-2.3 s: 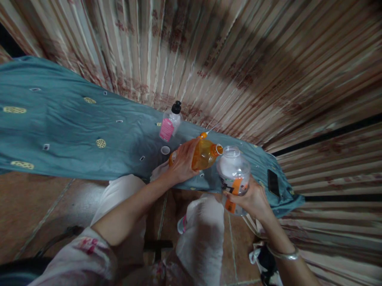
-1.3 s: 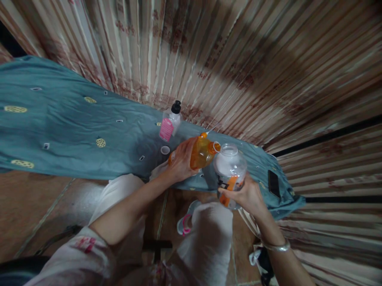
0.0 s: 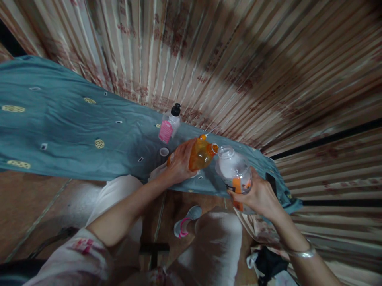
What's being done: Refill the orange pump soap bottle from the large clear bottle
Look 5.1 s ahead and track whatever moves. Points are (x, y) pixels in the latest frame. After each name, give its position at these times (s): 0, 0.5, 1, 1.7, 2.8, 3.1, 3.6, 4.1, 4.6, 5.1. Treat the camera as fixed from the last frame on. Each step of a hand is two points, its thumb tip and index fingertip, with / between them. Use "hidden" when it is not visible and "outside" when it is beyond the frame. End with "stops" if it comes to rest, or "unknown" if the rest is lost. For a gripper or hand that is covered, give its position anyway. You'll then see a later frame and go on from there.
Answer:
large clear bottle with orange label: (238, 180) (242, 182) (246, 183) (248, 185) (251, 186) stops
right hand: (229, 188)/(237, 171) (235, 192)/(239, 175) (239, 194)/(242, 175) (243, 194)/(244, 177) (245, 195)/(248, 178) stops

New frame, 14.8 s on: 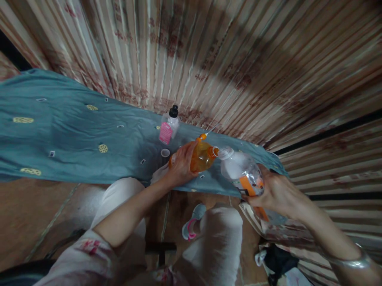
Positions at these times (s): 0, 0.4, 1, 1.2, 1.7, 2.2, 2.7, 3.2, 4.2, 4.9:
right hand: (248, 194)/(248, 176) (244, 192)/(245, 175) (238, 192)/(240, 174) (238, 192)/(240, 175) (244, 194)/(243, 179) (245, 195)/(244, 178) (246, 196)/(245, 179) stops

